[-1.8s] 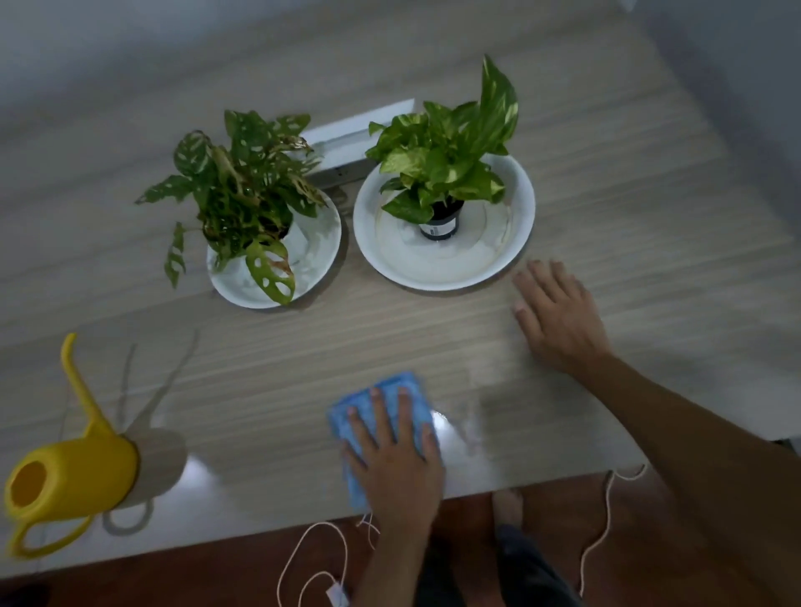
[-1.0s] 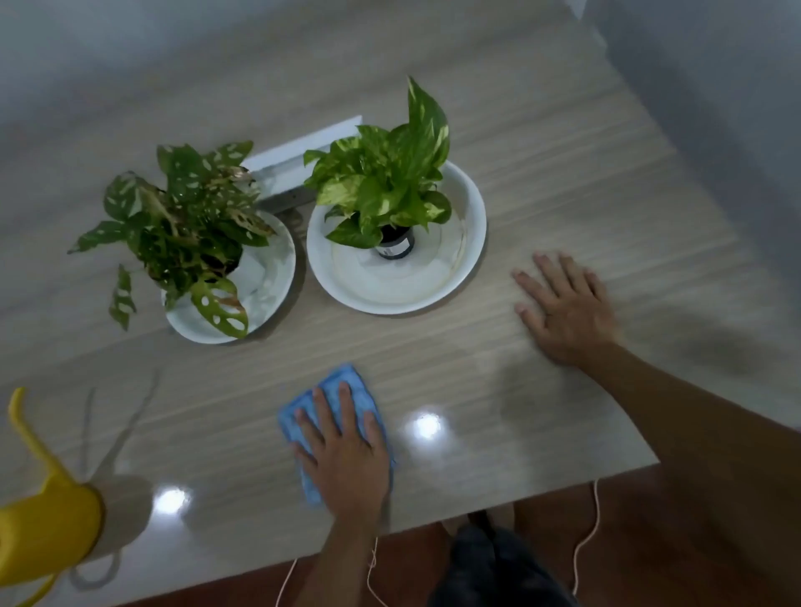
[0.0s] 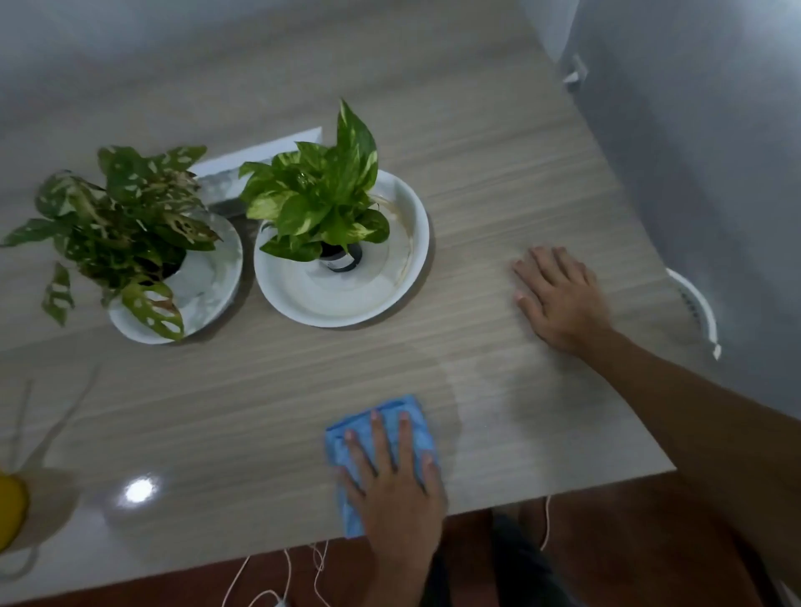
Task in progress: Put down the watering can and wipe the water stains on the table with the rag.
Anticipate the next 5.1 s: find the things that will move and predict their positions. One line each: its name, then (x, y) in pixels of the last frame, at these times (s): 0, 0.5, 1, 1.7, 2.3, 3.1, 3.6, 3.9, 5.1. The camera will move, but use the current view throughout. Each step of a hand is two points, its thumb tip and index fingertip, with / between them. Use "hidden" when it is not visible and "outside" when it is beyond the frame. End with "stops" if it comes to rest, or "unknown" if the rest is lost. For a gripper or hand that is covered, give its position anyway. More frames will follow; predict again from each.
blue folded rag: (384, 463) (463, 445) (545, 416) (499, 298) (525, 384) (489, 269) (499, 207) (439, 395) (447, 343)
left hand: (423, 454)/(396, 415) (505, 443)/(484, 399) (597, 437)/(593, 391) (536, 304)/(524, 269) (569, 392)/(560, 343) (522, 275)/(516, 244) (531, 200)/(513, 176) (473, 409)/(465, 368) (475, 354)/(466, 316)
right hand: (521, 295)/(521, 267) (525, 297)/(520, 265) (569, 220)/(562, 196) (569, 200)/(565, 182) (600, 151)/(597, 125) (621, 366)/(631, 326) (629, 372)/(638, 331) (626, 367)/(635, 330) (593, 263)/(591, 232)

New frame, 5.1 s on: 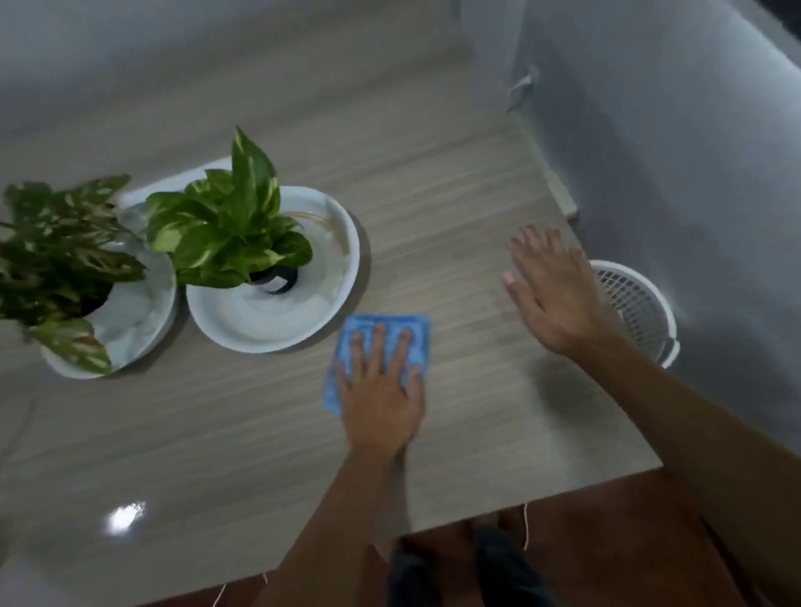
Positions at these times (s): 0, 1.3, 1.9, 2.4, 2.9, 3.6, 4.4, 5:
blue folded rag: (378, 364) (107, 468) (107, 530) (97, 534) (1, 511) (88, 452) (201, 429) (181, 400)
left hand: (408, 374)/(397, 335) (142, 455)/(126, 426) (71, 525)/(49, 532) (62, 524)/(38, 520) (26, 505)/(11, 473) (107, 450)/(100, 413) (225, 428)/(219, 390) (197, 394)/(180, 366)
right hand: (508, 278)/(511, 245) (325, 419)/(336, 372) (186, 476)/(205, 428) (112, 505)/(118, 462) (159, 470)/(172, 421) (165, 466)/(182, 418) (282, 443)/(303, 396) (306, 436)/(319, 392)

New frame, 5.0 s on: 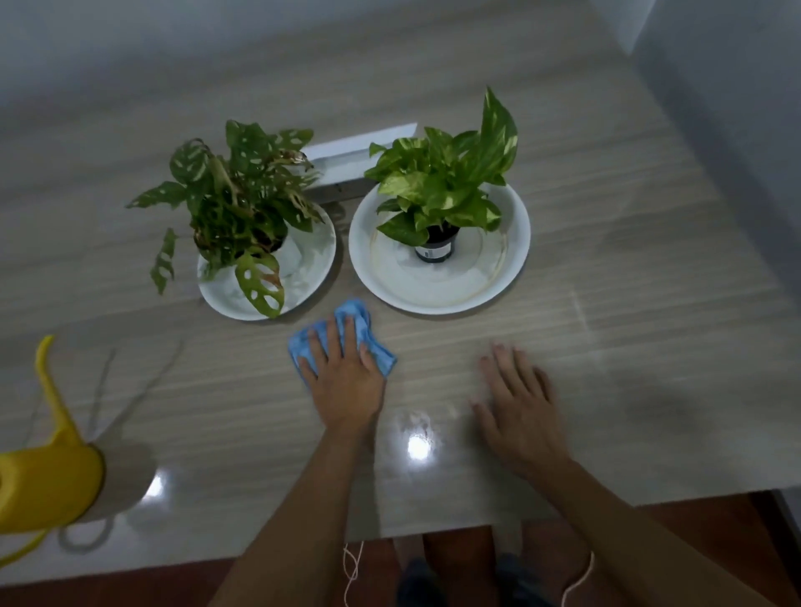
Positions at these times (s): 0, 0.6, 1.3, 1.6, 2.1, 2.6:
blue folded rag: (342, 349) (488, 431) (484, 439) (487, 358) (403, 449) (340, 451)
left hand: (359, 345)/(342, 317) (517, 434)/(509, 390) (508, 442)/(486, 398) (505, 367)/(492, 330) (420, 447)/(397, 407) (374, 455)/(368, 411)
right hand: (477, 399)/(484, 359) (549, 361)/(551, 324) (646, 339)/(645, 306) (646, 344)/(645, 310) (649, 345)/(647, 311) (414, 431)/(418, 387)

